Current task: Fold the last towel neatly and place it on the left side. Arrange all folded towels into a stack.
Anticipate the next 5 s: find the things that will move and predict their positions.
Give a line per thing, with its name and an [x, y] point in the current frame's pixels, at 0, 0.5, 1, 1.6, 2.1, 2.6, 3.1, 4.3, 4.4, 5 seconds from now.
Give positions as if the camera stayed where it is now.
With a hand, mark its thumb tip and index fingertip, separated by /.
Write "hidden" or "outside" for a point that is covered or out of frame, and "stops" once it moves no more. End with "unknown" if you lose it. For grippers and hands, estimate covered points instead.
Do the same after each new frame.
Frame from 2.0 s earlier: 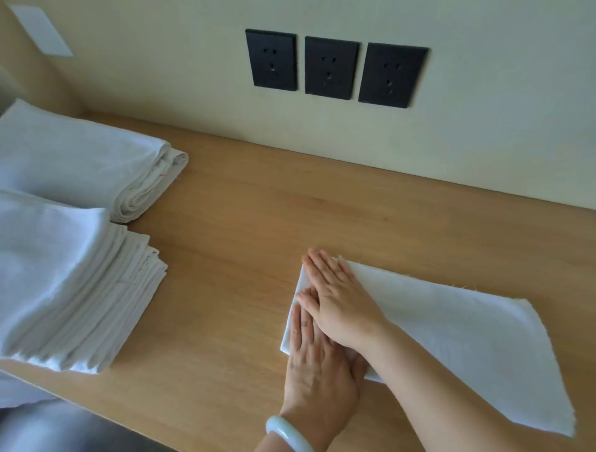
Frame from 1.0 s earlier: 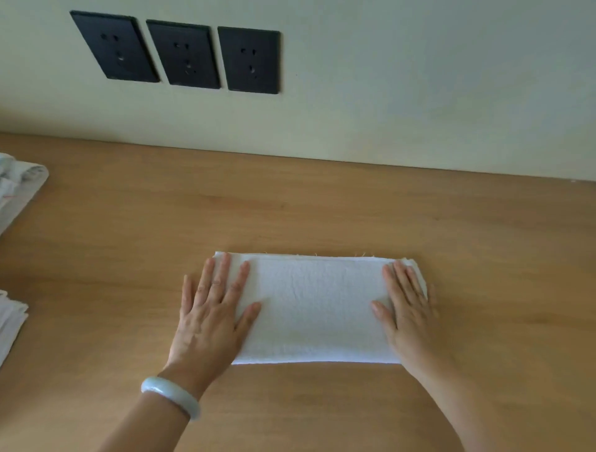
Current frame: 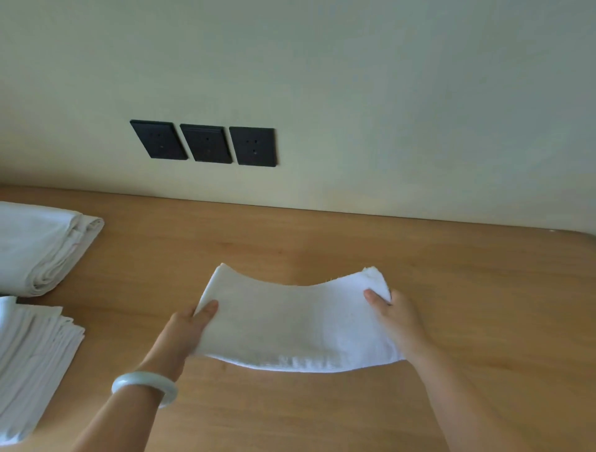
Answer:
white folded hand towel: [300, 326] [196, 310] outside outside outside outside outside outside outside outside
stack of small white folded towels: [30, 359] [30, 359] [30, 359] [30, 359] [30, 359] [30, 359] [30, 359] outside stops
left hand: [221, 301]/[218, 312] [64, 285]/[94, 298] outside outside outside outside outside outside outside outside
right hand: [367, 290]/[369, 302] [282, 248]/[289, 263] outside/[28, 270] outside/[7, 338] outside/[1, 329] outside outside outside outside outside

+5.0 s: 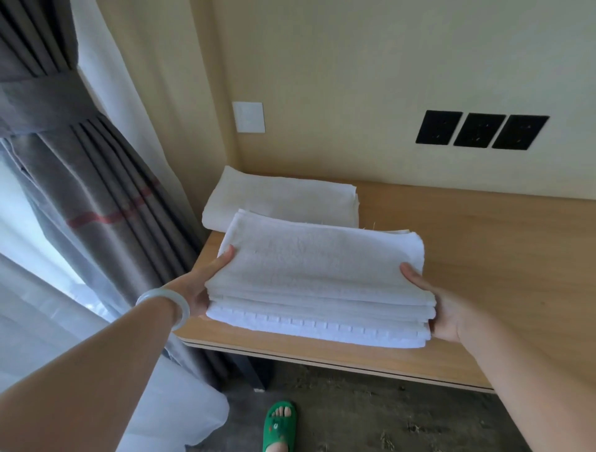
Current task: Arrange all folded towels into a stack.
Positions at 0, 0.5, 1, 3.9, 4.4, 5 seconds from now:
white folded hand towel: [321, 261] [326, 247] [294, 97] hidden [300, 150] [291, 153]
stack of small white folded towels: [319, 310] [325, 306] [294, 157] hidden [299, 191] [297, 202]
left hand: [242, 248]/[241, 271] [235, 236]/[239, 255] [210, 83]/[217, 109] unknown
right hand: [397, 267]/[391, 289] [406, 242]/[392, 260] [362, 92]/[353, 117] unknown

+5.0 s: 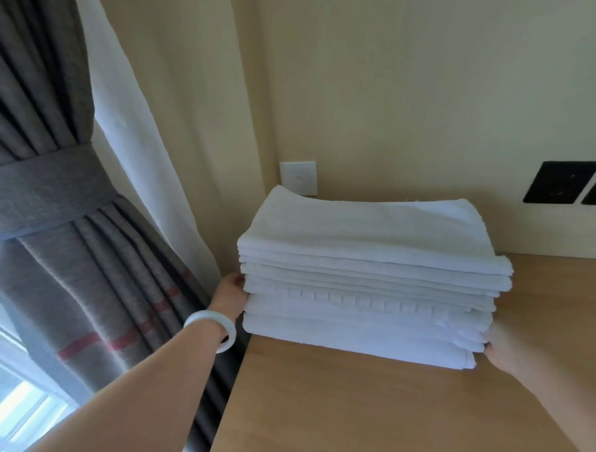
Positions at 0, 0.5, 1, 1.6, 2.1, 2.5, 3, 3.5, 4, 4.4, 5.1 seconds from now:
stack of small white folded towels: [368, 287] [360, 273] [360, 273] [360, 273] [360, 273] [360, 273] [359, 277] [359, 275] [362, 277] stops
left hand: [246, 286]/[258, 288] [261, 282]/[264, 265] [251, 291]/[248, 276] [257, 297]/[245, 292] [245, 271]/[237, 260] [261, 270]/[258, 273] [263, 272]/[263, 271] [263, 274]/[258, 273] [257, 267]/[246, 258] [253, 259]/[251, 257] [264, 238]/[252, 238]
right hand: [488, 295]/[506, 300] [256, 288]/[250, 206] [269, 293]/[266, 231] [303, 215]/[291, 209] [348, 227]/[344, 203] [469, 324]/[469, 326] [466, 291]/[469, 290] [475, 294]/[479, 287] [502, 287]/[494, 292] [471, 280]/[473, 277] [460, 266]/[469, 265]

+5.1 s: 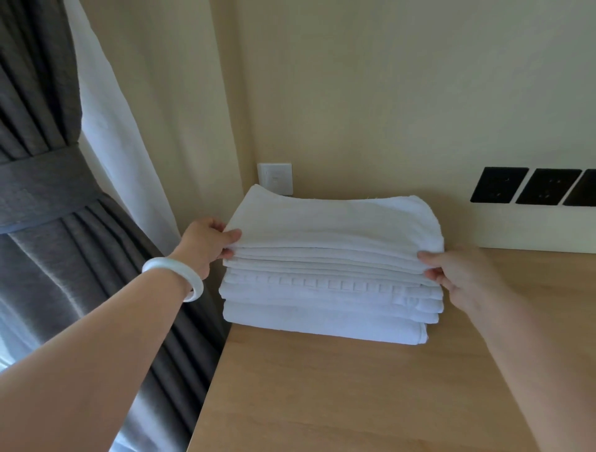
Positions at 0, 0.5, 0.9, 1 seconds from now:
left hand: [243, 234]/[232, 234] [312, 203]/[302, 182] [273, 230]/[270, 212] [286, 215]/[276, 196]
right hand: [413, 256]/[420, 254] [330, 194]/[336, 177] [380, 230]/[403, 215] [377, 214]/[399, 196]

